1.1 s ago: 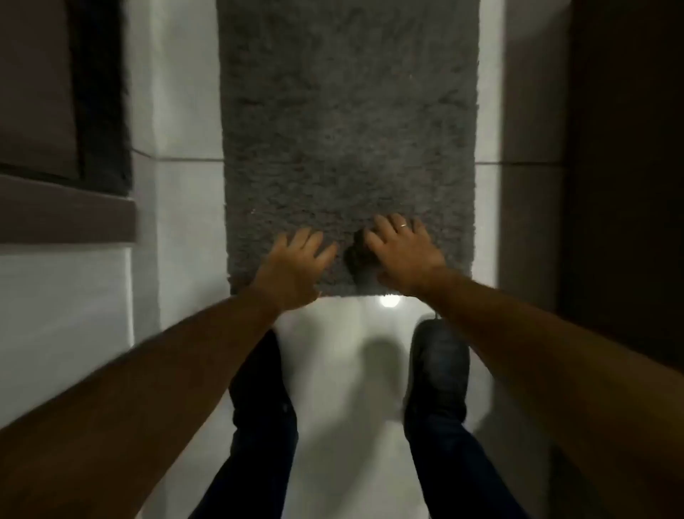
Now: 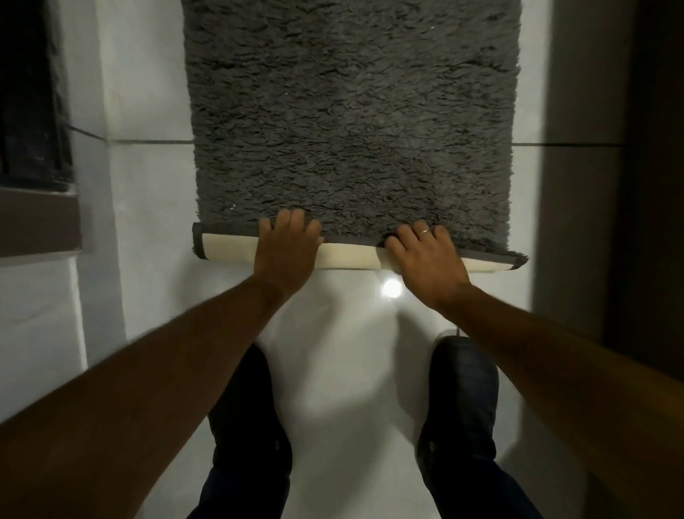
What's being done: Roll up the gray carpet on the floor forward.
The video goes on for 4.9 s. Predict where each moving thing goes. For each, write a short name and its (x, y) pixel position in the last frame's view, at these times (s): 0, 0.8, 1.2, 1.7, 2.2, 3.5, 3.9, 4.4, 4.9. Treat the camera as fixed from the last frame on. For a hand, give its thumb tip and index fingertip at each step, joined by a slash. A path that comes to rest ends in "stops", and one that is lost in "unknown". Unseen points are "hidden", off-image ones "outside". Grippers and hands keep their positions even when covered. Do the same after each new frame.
gray shaggy carpet: (353, 137) (354, 108) (354, 97) (354, 110) (353, 103) (352, 130) (352, 102) (362, 199) (365, 176)
left hand: (316, 239)/(306, 236) (309, 208)/(310, 198) (307, 233)/(306, 178) (306, 260)/(312, 230) (336, 253)/(314, 165) (318, 296)/(314, 232) (311, 226)/(299, 134) (309, 269)/(316, 216) (332, 247)/(313, 153)
right hand: (407, 263)/(398, 245) (405, 219)/(407, 200) (401, 208)/(401, 165) (401, 264)/(391, 236) (387, 267)/(411, 201) (376, 243)/(419, 157) (396, 195)/(414, 110) (412, 277)/(414, 213) (384, 224)/(422, 134)

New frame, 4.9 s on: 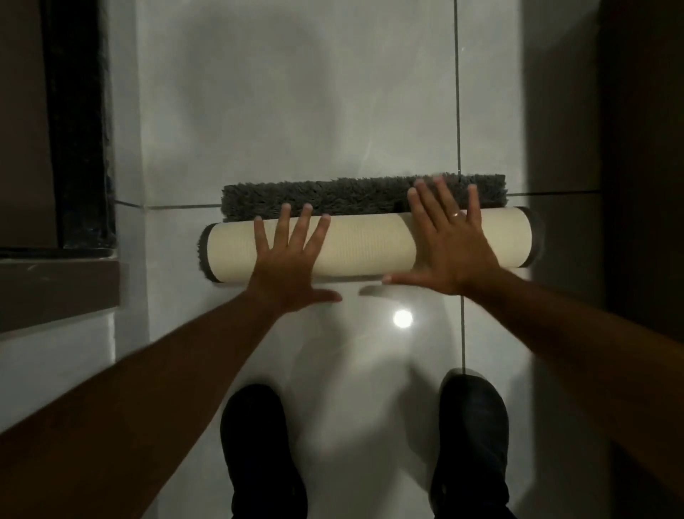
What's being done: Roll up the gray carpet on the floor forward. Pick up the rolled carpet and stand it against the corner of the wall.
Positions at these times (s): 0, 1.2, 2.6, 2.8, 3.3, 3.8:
gray shaggy carpet: (367, 233) (351, 189) hidden hidden outside outside
left hand: (340, 297)/(320, 215) (312, 185)/(324, 213) unknown
right hand: (386, 277)/(415, 197) (341, 210)/(348, 160) unknown

